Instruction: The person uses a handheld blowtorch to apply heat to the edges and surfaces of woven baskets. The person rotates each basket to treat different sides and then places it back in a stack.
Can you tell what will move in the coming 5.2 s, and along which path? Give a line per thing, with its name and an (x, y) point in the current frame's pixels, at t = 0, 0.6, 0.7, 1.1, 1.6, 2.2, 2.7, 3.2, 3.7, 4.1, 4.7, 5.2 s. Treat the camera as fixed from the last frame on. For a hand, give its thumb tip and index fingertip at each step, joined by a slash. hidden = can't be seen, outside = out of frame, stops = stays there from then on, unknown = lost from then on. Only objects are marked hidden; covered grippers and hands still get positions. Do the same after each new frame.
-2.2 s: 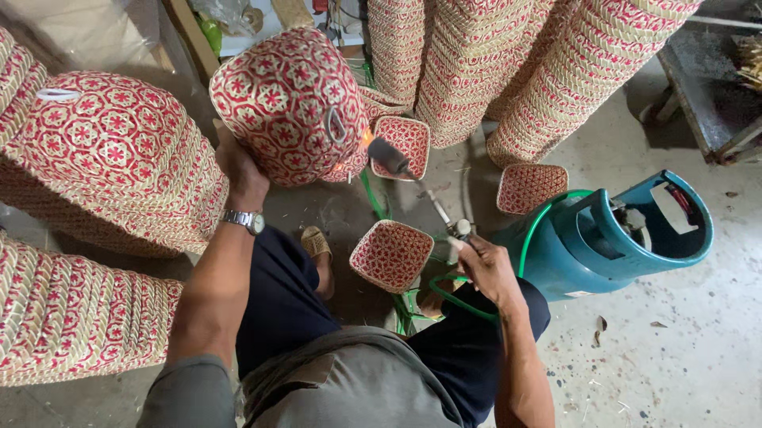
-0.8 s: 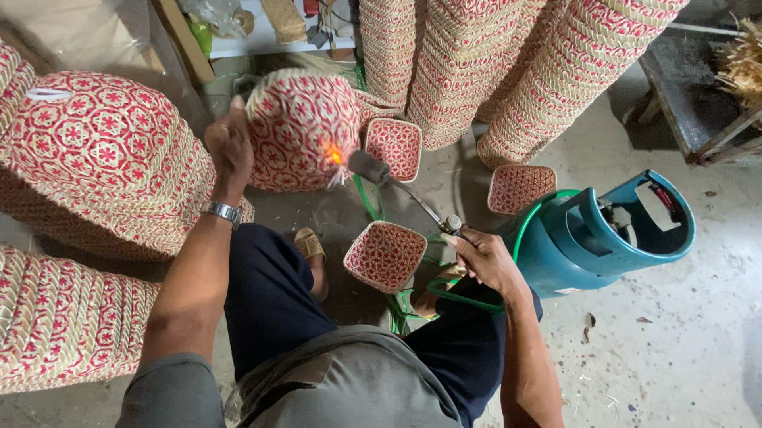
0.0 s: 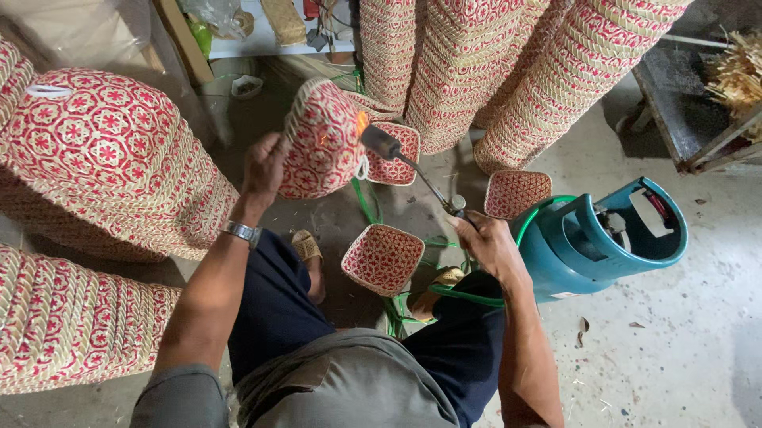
red-patterned square woven basket: (321, 138) (328, 140) (328, 139) (326, 139) (308, 135) (300, 128) (312, 136) (337, 150) (329, 140) (283, 101) (310, 114) (353, 140)
handheld gas blowtorch: (426, 183) (427, 187) (417, 191) (407, 202) (401, 207) (415, 209) (445, 188) (426, 171) (429, 186) (431, 179) (439, 160) (396, 141)
left hand: (285, 138)/(291, 152) (300, 149)/(311, 150) (301, 149)/(313, 152) (294, 148)/(305, 136) (278, 145)/(286, 131) (251, 139)/(262, 125) (249, 126)/(263, 121) (312, 139)/(321, 135) (310, 147)/(313, 140) (322, 170)/(322, 158) (332, 188)/(335, 180) (364, 209)/(365, 208)
right hand: (451, 221)/(461, 234) (446, 222)/(457, 236) (441, 227)/(446, 232) (436, 236)/(443, 231) (433, 242)/(441, 242) (442, 241)/(452, 262) (474, 222)/(477, 246) (458, 206)/(466, 227) (461, 227)/(472, 244) (458, 226)/(466, 229) (461, 206)/(470, 210) (422, 187)/(427, 189)

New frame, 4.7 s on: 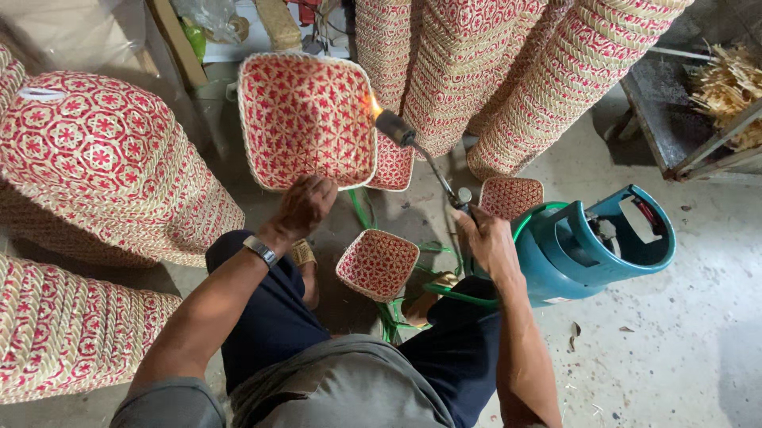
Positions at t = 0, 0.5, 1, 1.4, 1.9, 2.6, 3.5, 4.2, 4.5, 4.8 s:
red-patterned square woven basket: (307, 121) (349, 147) (371, 185) (387, 242) (367, 204) (354, 180) (341, 179) (331, 161) (324, 152) (317, 143)
handheld gas blowtorch: (435, 168) (393, 148) (464, 163) (459, 164) (390, 215) (368, 211) (405, 193) (398, 188) (412, 188) (415, 192)
left hand: (328, 195)/(332, 186) (360, 215)/(361, 214) (398, 252)/(404, 228) (352, 207)/(343, 190) (321, 216)/(321, 215) (315, 212)/(320, 206) (317, 213)/(324, 209) (309, 207)/(306, 192) (308, 204)/(298, 183) (312, 203)/(304, 186)
right hand: (457, 213)/(466, 217) (418, 195)/(423, 196) (437, 210)/(444, 223) (450, 217)/(460, 225) (420, 251)/(423, 244) (390, 246)/(398, 241) (415, 233)/(425, 228) (414, 235)/(424, 228) (426, 233)/(435, 224) (430, 236)/(441, 234)

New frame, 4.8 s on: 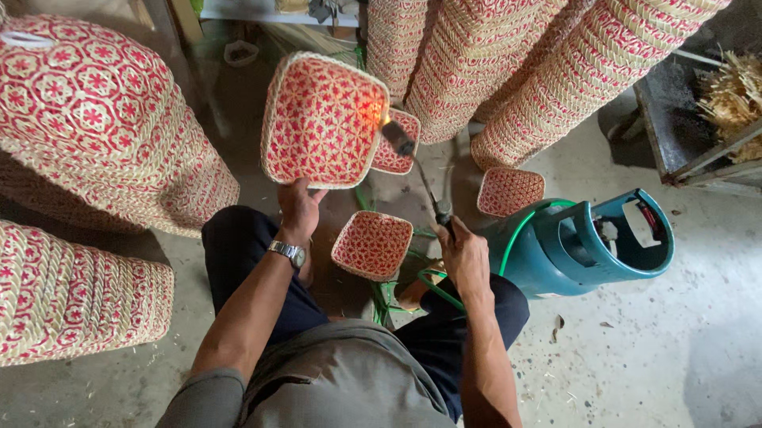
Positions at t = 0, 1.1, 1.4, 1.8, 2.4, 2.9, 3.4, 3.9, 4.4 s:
red-patterned square woven basket: (324, 121) (376, 172) (393, 179) (387, 214) (363, 167) (348, 137) (347, 130) (310, 101) (331, 126)
handheld gas blowtorch: (425, 181) (460, 177) (486, 168) (474, 162) (381, 205) (401, 192) (386, 195) (412, 202) (427, 186)
left hand: (315, 184)/(307, 166) (357, 221)/(360, 209) (357, 230)/(367, 220) (333, 232)/(345, 220) (327, 212)/(335, 206) (317, 189)/(323, 181) (319, 184)/(328, 182) (303, 166)/(299, 152) (313, 184)/(314, 172)
right hand: (437, 228)/(447, 226) (426, 224)/(431, 236) (451, 215)/(457, 229) (458, 213)/(464, 222) (401, 243)/(412, 238) (410, 237)/(419, 235) (403, 230)/(412, 228) (423, 250)/(431, 251) (433, 233)/(444, 228)

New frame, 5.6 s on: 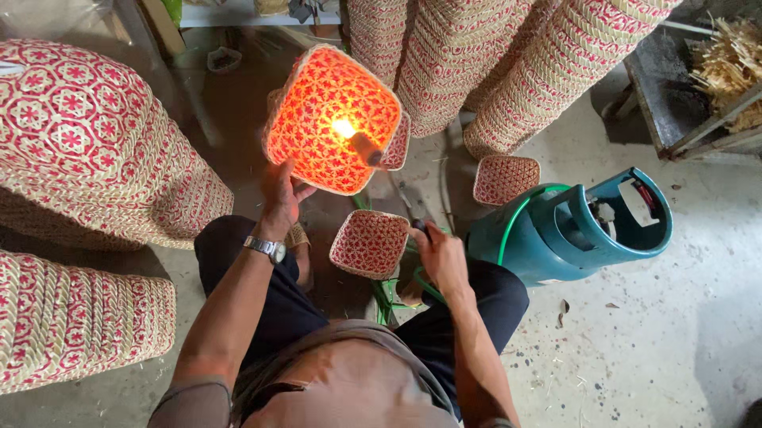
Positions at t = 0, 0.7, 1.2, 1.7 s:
red-patterned square woven basket: (332, 120) (316, 145) (337, 159) (358, 174)
handheld gas blowtorch: (401, 197) (421, 193) (408, 190) (450, 162)
left hand: (289, 155)/(292, 146) (264, 133)/(265, 153) (286, 146)/(293, 164) (297, 172)/(301, 177)
right hand: (417, 228)/(425, 230) (438, 236)/(441, 251) (418, 224)/(425, 222) (435, 218)/(443, 219)

